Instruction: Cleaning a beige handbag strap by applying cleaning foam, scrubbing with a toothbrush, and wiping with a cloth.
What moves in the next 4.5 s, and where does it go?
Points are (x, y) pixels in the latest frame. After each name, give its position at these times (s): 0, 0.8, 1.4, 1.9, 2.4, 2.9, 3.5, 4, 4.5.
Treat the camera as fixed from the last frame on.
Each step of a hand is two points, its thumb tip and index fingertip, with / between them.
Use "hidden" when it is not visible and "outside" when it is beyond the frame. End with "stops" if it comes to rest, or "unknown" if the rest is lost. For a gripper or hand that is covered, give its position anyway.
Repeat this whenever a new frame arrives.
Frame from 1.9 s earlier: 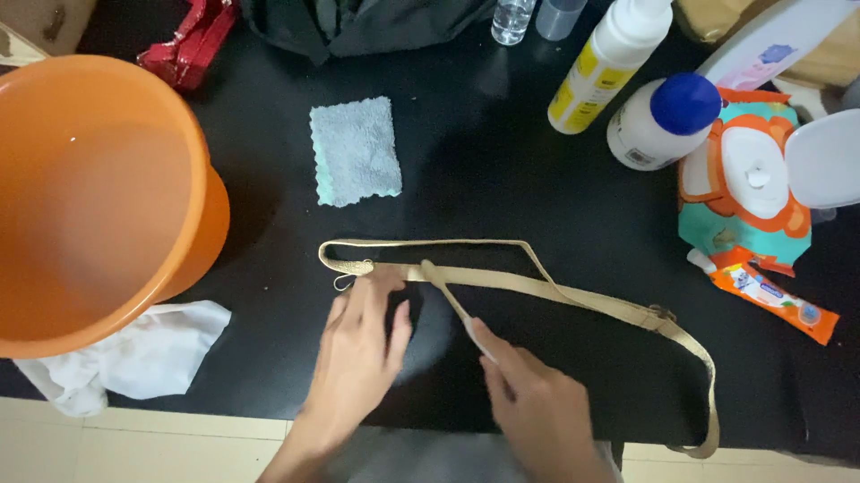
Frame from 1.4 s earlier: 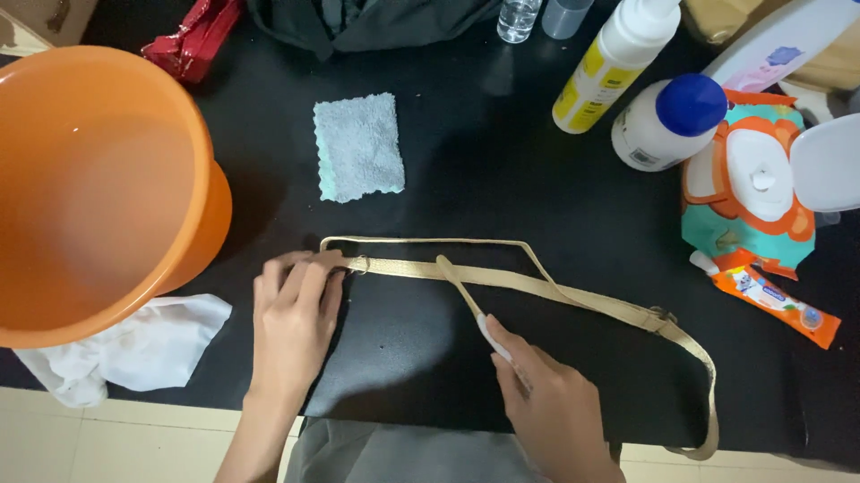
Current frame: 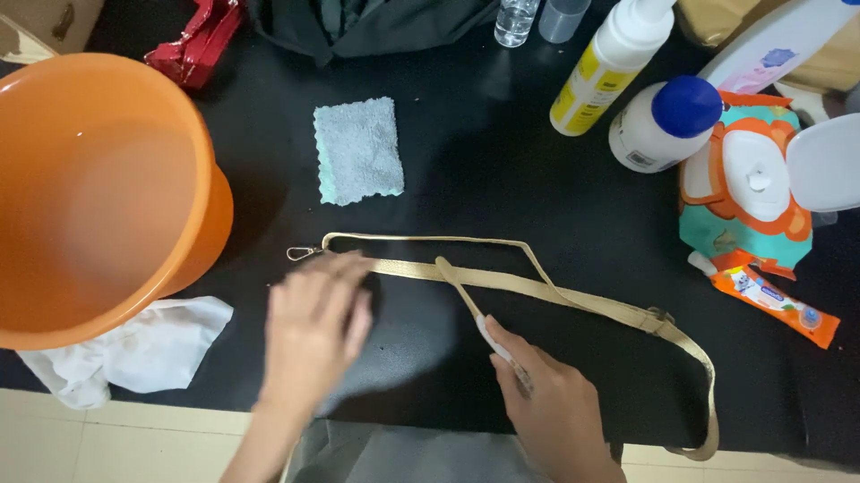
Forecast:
beige and white toothbrush: (485, 326) (489, 330) (450, 325) (511, 328) (453, 323) (502, 331) (515, 343) (674, 325) (687, 292)
left hand: (363, 295)/(369, 263) (362, 304)/(369, 268) (361, 308)/(372, 271) (364, 298)/(377, 251) (373, 293)/(379, 238) (372, 295)/(377, 243) (366, 294)/(383, 246) (379, 290)/(376, 239) (377, 287)/(370, 231)
right hand: (496, 371)/(490, 316) (507, 375)/(488, 321) (468, 366)/(455, 318) (534, 371)/(519, 315) (470, 367)/(454, 319) (523, 372)/(506, 319) (535, 389)/(517, 333) (698, 373)/(692, 330) (723, 337)/(706, 287)

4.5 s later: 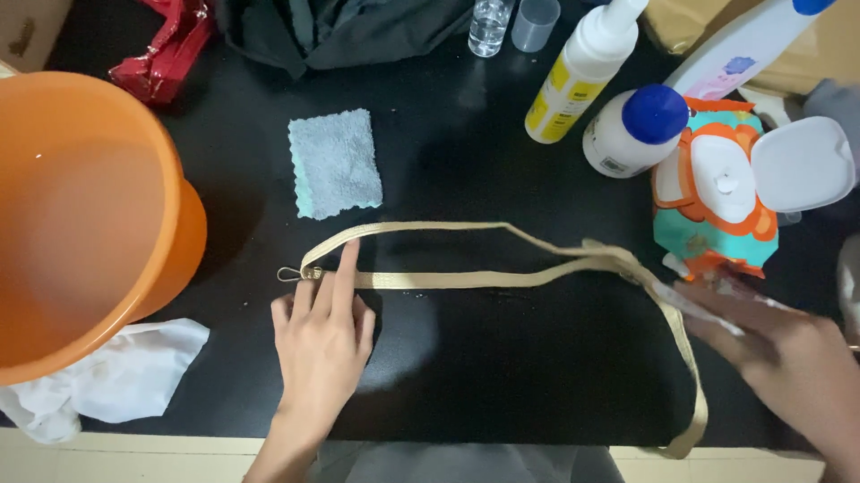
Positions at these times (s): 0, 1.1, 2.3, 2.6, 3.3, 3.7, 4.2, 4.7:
beige handbag strap: (531, 279) (515, 297) (489, 260) (499, 270) (356, 280) (503, 300) stops
beige and white toothbrush: (661, 290) (573, 236) stops
white and yellow foam pump bottle: (578, 76) (578, 76) (463, 332) (442, 329) (453, 322) (575, 77) (577, 90) (577, 90)
left hand: (358, 297)/(349, 241) (334, 298)/(335, 256) (327, 278)/(337, 250) (327, 280)/(337, 257) (322, 281)/(337, 255) (320, 283)/(324, 245) (317, 276)/(321, 245) (336, 283)/(334, 241)
right hand: (698, 332)/(680, 284) (604, 136)/(667, 61) (399, 333)/(374, 242) (381, 329)/(360, 253) (380, 321)/(366, 233) (552, 37)/outside (571, 120)/(668, 23) (592, 255)/(592, 246)

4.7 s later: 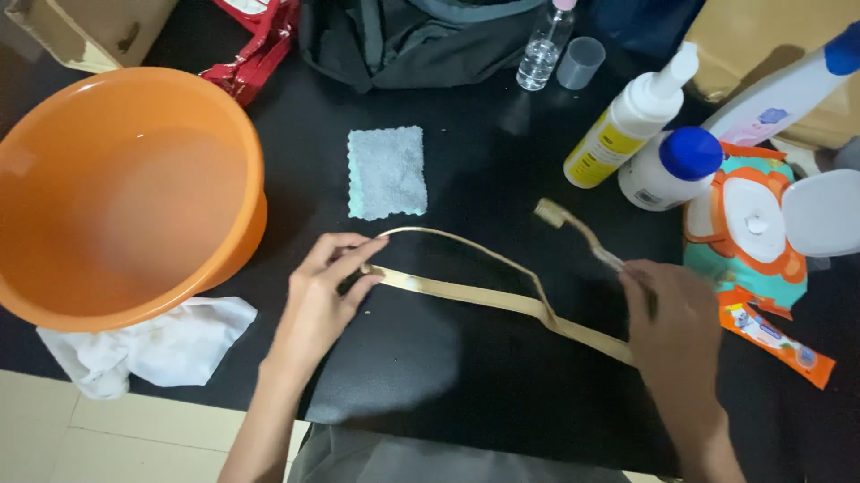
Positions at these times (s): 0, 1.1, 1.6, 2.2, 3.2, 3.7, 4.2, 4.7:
beige handbag strap: (540, 310) (563, 328) stops
beige and white toothbrush: (609, 259) (428, 325) (471, 332) (434, 330) (509, 345) (487, 346) (460, 331) (414, 317)
right hand: (624, 280)/(625, 271) (452, 369)/(425, 335) (488, 381)/(465, 332) (454, 366)/(431, 331) (526, 396)/(508, 338) (503, 396)/(486, 347) (473, 378)/(455, 329) (435, 354)/(413, 320)

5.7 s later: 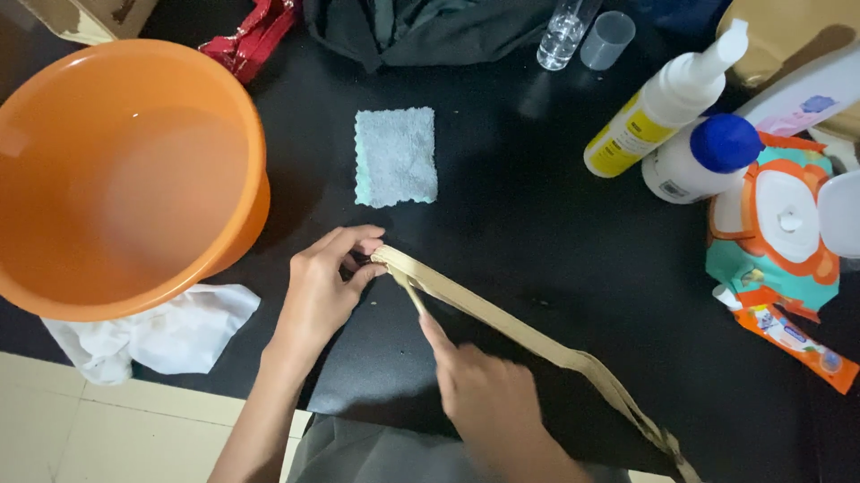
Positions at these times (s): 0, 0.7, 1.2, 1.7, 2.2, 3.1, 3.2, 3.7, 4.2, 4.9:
beige handbag strap: (558, 354) (497, 318) (528, 322) (536, 334) (540, 339) (538, 337) (540, 334) (536, 332) stops
beige and white toothbrush: (429, 323) (520, 309) (559, 273) (564, 267) (565, 269) (582, 253) (589, 248) (566, 247) (453, 171) (499, 167)
left hand: (386, 270)/(384, 236) (386, 269)/(386, 230) (379, 261)/(379, 226) (367, 249)/(376, 235) (390, 227)/(415, 210) (407, 222)/(438, 208) (398, 211)/(410, 196) (393, 239)/(400, 203) (394, 216)/(402, 207) (370, 200)/(368, 187)
right hand: (442, 357)/(427, 316) (517, 368)/(540, 287) (548, 339)/(569, 276) (554, 326)/(564, 268) (548, 326)/(549, 274) (552, 311)/(562, 253) (553, 304)/(572, 253) (541, 303)/(562, 251) (445, 239)/(464, 207) (484, 252)/(504, 222)

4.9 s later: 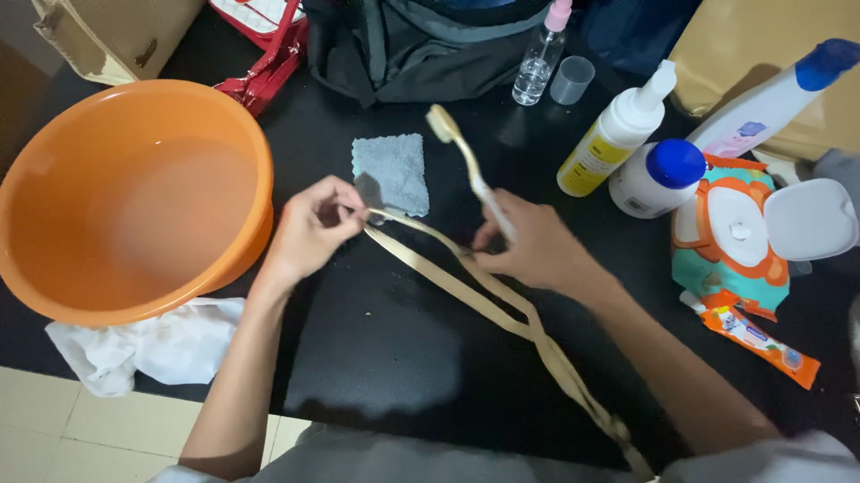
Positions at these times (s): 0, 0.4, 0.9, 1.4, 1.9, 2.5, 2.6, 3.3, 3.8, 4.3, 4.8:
beige handbag strap: (517, 327) (507, 324) (529, 320) (543, 319) (531, 328) (526, 256) (527, 260) (528, 248) (526, 244) (523, 245) (475, 241)
beige and white toothbrush: (478, 182) (593, 218) (567, 164) (615, 157) (689, 141) (676, 220) (667, 221) (598, 246) (546, 192) stops
white and yellow foam pump bottle: (610, 140) (610, 140) (610, 140) (610, 140) (610, 140) (610, 140) (610, 140) (610, 140) (610, 140) (634, 200) (580, 286)
left hand: (365, 216)/(363, 205) (382, 190)/(375, 185) (446, 244)/(420, 207) (463, 222)/(462, 202) (467, 219)/(472, 196) (433, 235)/(438, 241) (432, 240)/(438, 244) (446, 243)/(447, 239) stops
right hand: (469, 260)/(487, 233) (561, 283)/(587, 265) (514, 230)/(543, 216) (544, 231)/(583, 217) (588, 219)/(629, 205) (612, 278)/(636, 258) (607, 283)/(633, 266) (603, 280)/(602, 246) (587, 144)/(701, 66) (604, 182)/(661, 64) (533, 291)/(499, 215)

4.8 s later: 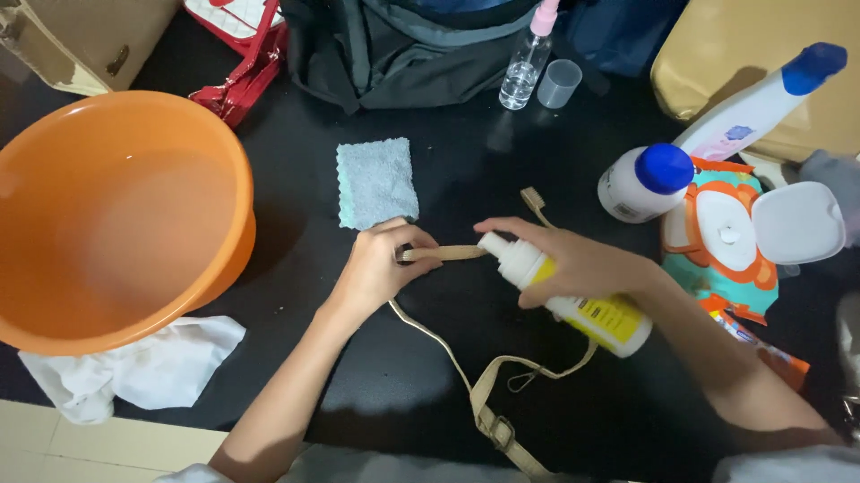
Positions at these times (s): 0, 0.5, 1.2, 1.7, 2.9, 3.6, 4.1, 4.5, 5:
beige handbag strap: (464, 251) (475, 246) (474, 246) (504, 249) (513, 241) (513, 228) (515, 222) (507, 216) (509, 217)
beige and white toothbrush: (544, 217) (544, 217) (544, 217) hidden (580, 248) (576, 264) (536, 262) (529, 257) (544, 255)
white and yellow foam pump bottle: (571, 295) (578, 277) (577, 278) (592, 256) (584, 123) stops
left hand: (439, 258)/(439, 247) (439, 254)/(439, 245) (437, 246)/(437, 237) (434, 246)/(436, 239) (436, 250)/(430, 242) (447, 252)/(457, 233) (441, 253)/(448, 255) (445, 252)/(462, 244) (449, 244)/(454, 241)
right hand: (524, 303)/(488, 224) (535, 289)/(498, 220) (533, 291)/(493, 230) (534, 246)/(511, 163) (593, 271)/(608, 260) (592, 312)/(589, 284) (562, 300)/(548, 264) (556, 281)/(544, 275) (576, 291)/(553, 261)

